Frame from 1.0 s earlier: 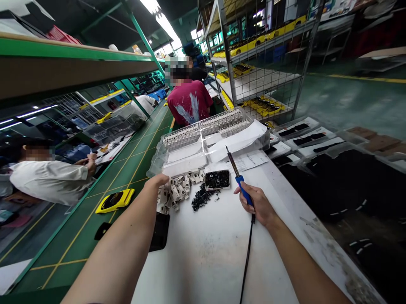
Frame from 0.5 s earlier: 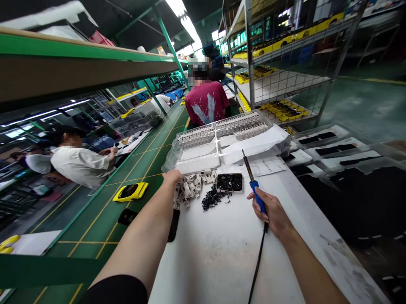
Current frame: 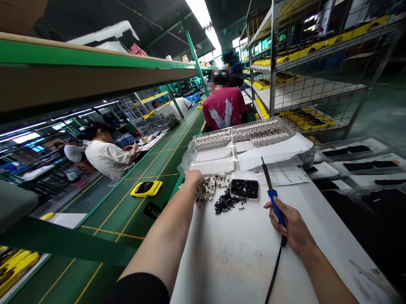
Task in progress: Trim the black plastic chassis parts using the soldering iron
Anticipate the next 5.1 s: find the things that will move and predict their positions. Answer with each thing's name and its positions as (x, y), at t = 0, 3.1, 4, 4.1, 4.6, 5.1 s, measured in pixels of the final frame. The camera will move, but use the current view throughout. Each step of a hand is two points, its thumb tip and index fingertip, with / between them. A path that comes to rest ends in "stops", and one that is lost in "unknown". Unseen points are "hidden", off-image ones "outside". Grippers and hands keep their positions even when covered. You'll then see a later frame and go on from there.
blue-handled soldering iron: (272, 194) hidden (392, 291) (364, 260) (327, 233) (324, 229)
left hand: (204, 177)/(201, 174) (278, 248)/(282, 256) outside (361, 302)/outside (321, 261)/(321, 276) (318, 258)/(320, 273)

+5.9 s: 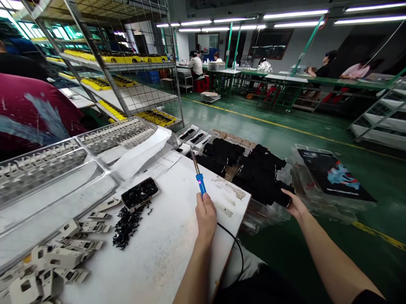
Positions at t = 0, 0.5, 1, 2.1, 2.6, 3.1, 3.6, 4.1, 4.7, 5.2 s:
blue-handled soldering iron: (200, 178) (200, 178) (186, 184) (166, 188) (170, 184) (172, 184) (170, 183) (168, 185) (143, 200) (135, 204)
wide stack of black chassis plates: (265, 187) (263, 189) (283, 173) (183, 178) stops
narrow stack of dark chassis parts: hidden hidden (254, 190) (254, 190) (254, 190) (254, 187) (255, 185) (279, 179) (176, 165) (165, 192)
left hand: (205, 194)/(210, 202) (205, 194)/(210, 202) (193, 201)/(200, 206) (176, 203)/(184, 206) (183, 199)/(188, 204) (184, 199)/(189, 203) (184, 196)/(187, 201) (182, 197)/(186, 202) (157, 215)/(168, 214) (152, 217)/(164, 214)
right hand: (279, 190)/(279, 189) (278, 193)/(278, 191) (298, 179)/(296, 171) (209, 162)/(211, 161) (270, 185)/(268, 186) (268, 184)/(266, 185) (271, 185)/(269, 186) (290, 186)/(292, 183) (192, 165)/(197, 164) (183, 179)/(190, 173)

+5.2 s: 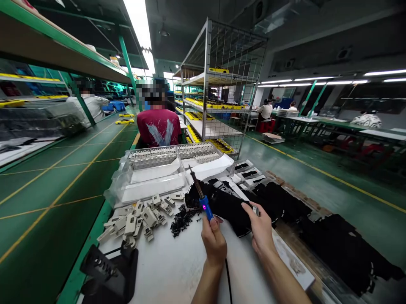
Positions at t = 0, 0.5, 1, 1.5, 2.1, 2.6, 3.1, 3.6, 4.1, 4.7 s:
blue-handled soldering iron: (204, 203) (198, 197) (202, 199) (193, 223) (188, 265) (203, 268) (224, 245) (281, 266) (318, 254) (221, 225)
narrow stack of dark chassis parts: (225, 205) (219, 221) (224, 231) (228, 233) (256, 255) (255, 255) (245, 239) (249, 243) stops
single black chassis plate: hidden hidden hidden hidden (250, 239) (250, 242) (242, 228) (236, 227) (236, 231) outside
left hand: (212, 219)/(218, 223) (204, 218)/(207, 224) (207, 219)/(210, 226) (198, 253)/(203, 259) (196, 303)/outside outside/(220, 303) (229, 270)/(235, 265) outside/(268, 293) (243, 251)/(245, 213) (186, 266)/(175, 271)
right hand: (243, 203)/(247, 201) (232, 230)/(230, 226) (237, 242)/(243, 252) (244, 242)/(242, 228) (272, 243)/(260, 231) (273, 251)/(272, 226) (256, 253)/(256, 231) (258, 270)/(247, 273) (288, 252)/(281, 250) (210, 233)/(209, 229)

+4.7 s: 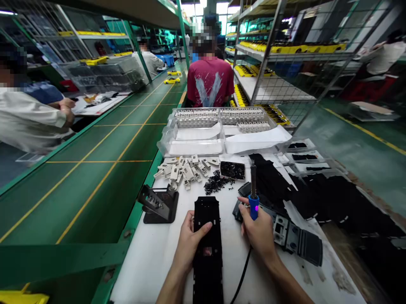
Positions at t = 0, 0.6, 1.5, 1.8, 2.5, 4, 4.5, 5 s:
blue-handled soldering iron: (254, 202) (241, 179) (226, 179) (231, 176) (230, 184) (234, 186) (235, 186) (230, 188)
single black chassis plate: (207, 249) (199, 247) (202, 246) (208, 227) (216, 221) (214, 227) (212, 224) (212, 233)
left hand: (212, 222)/(202, 219) (199, 220)/(196, 211) (200, 222)/(197, 209) (210, 205)/(208, 187) (219, 195)/(222, 198) (218, 199)/(217, 199) (219, 209)/(209, 182) (220, 200)/(221, 202)
right hand: (240, 205)/(239, 200) (222, 189)/(223, 185) (219, 188)/(222, 191) (221, 187)/(224, 187) (221, 197)/(225, 197) (223, 196)/(226, 198) (225, 192)/(227, 195) (223, 195)/(225, 197)

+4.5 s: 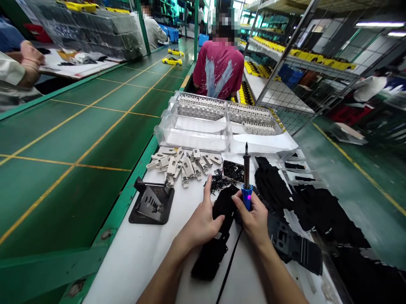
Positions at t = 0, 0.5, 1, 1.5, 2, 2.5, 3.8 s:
blue-handled soldering iron: (247, 192) (240, 193) (242, 195) (241, 194) (242, 197) (237, 194) (249, 245)
single black chassis plate: (216, 232) (216, 241) (214, 244) (213, 245) (215, 242) (215, 237) (180, 292)
left hand: (225, 215)/(215, 183) (227, 205)/(226, 206) (224, 204)/(223, 209) (223, 202)/(222, 209) (223, 204)/(220, 213) (223, 198)/(218, 209) (211, 248)/(205, 275)
right hand: (235, 197)/(235, 200) (232, 199)/(232, 202) (230, 200)/(231, 201) (229, 199)/(230, 201) (230, 200)/(231, 203) (228, 198)/(229, 200) (248, 247)/(259, 262)

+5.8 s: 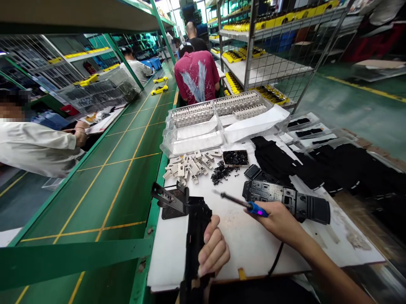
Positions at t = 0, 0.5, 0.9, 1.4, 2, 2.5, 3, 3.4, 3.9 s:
blue-handled soldering iron: (252, 207) (241, 152) (239, 153) (243, 147) (255, 158) (246, 169) (239, 174) (237, 178) (233, 181)
single black chassis plate: (196, 251) (215, 235) (214, 236) (214, 236) (221, 230) (225, 226) stops
left hand: (207, 217)/(210, 238) (211, 202)/(213, 210) (209, 203)/(213, 209) (209, 203)/(210, 209) (217, 196)/(212, 207) (223, 193)/(216, 203) (221, 196)/(216, 183) (220, 196)/(220, 186) (219, 194)/(218, 187)
right hand: (248, 210)/(260, 221) (237, 161)/(236, 158) (234, 161)/(238, 159) (230, 151)/(234, 155) (239, 170)/(238, 164) (226, 183)/(229, 184) (222, 184)/(226, 183) (221, 185)/(223, 185) (223, 186)/(224, 188)

